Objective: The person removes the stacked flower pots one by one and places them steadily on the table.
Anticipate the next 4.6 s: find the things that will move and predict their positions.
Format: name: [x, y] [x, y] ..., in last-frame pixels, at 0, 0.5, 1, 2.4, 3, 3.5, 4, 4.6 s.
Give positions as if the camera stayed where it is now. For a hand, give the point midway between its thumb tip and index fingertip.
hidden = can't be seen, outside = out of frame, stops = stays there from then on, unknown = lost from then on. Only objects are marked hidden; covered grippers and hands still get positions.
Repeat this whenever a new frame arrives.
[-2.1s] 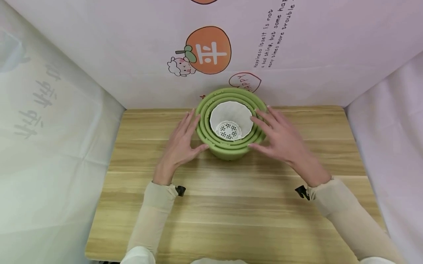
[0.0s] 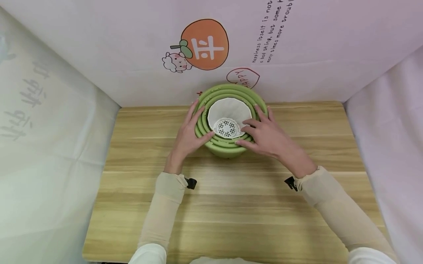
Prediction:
white plastic flower pot: [229, 119] [230, 118] [231, 118] [231, 115] [233, 113] [233, 112] [234, 110] [238, 105]
right hand: [243, 137] [244, 136] [244, 135] [245, 132] [247, 128] [246, 127] [248, 124] [253, 122]

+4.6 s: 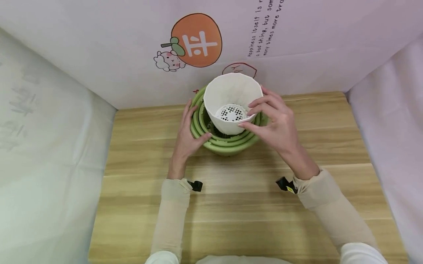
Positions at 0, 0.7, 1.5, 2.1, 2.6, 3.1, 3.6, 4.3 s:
white plastic flower pot: [233, 103] [243, 98] [262, 91] [275, 89] [284, 85] [297, 82] [302, 81] [307, 85]
right hand: [250, 120] [259, 115] [280, 109] [290, 107] [297, 102] [309, 98] [314, 98] [316, 99]

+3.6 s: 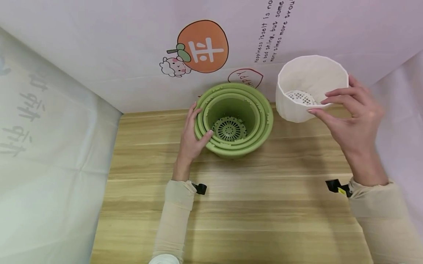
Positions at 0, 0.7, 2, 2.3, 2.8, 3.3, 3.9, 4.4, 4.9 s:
white plastic flower pot: [311, 88] [315, 91] [314, 101] [315, 102] [317, 104] [322, 105] stops
right hand: [323, 105] [326, 106] [323, 117] [324, 118] [327, 118] [331, 119] stops

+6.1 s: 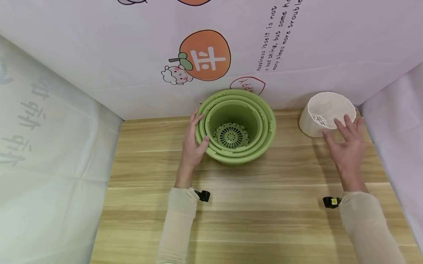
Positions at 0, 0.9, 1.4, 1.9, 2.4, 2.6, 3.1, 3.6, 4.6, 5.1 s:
right hand: [334, 127] [333, 122] [329, 122] [325, 122] [317, 125] [313, 125] [308, 126] [298, 126] [285, 128] [275, 133]

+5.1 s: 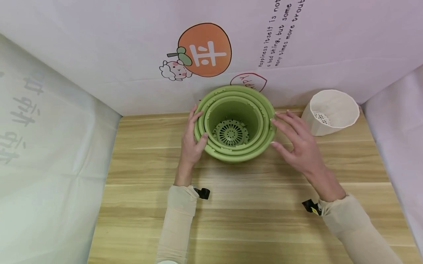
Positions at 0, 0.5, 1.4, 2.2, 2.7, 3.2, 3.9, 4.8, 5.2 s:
right hand: [276, 132] [269, 132] [261, 135] [256, 138] [255, 141] [256, 141] [256, 142] [258, 144] [258, 147]

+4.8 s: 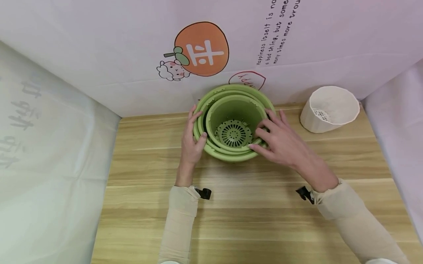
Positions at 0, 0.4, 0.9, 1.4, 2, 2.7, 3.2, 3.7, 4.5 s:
small green flower pot: [236, 123] [236, 123] [237, 122] [237, 122] [238, 121] [240, 118] [239, 117] [240, 115] [240, 112]
right hand: [257, 143] [257, 146] [258, 150] [259, 149] [259, 145] [259, 140] [260, 140] [261, 139] [263, 135]

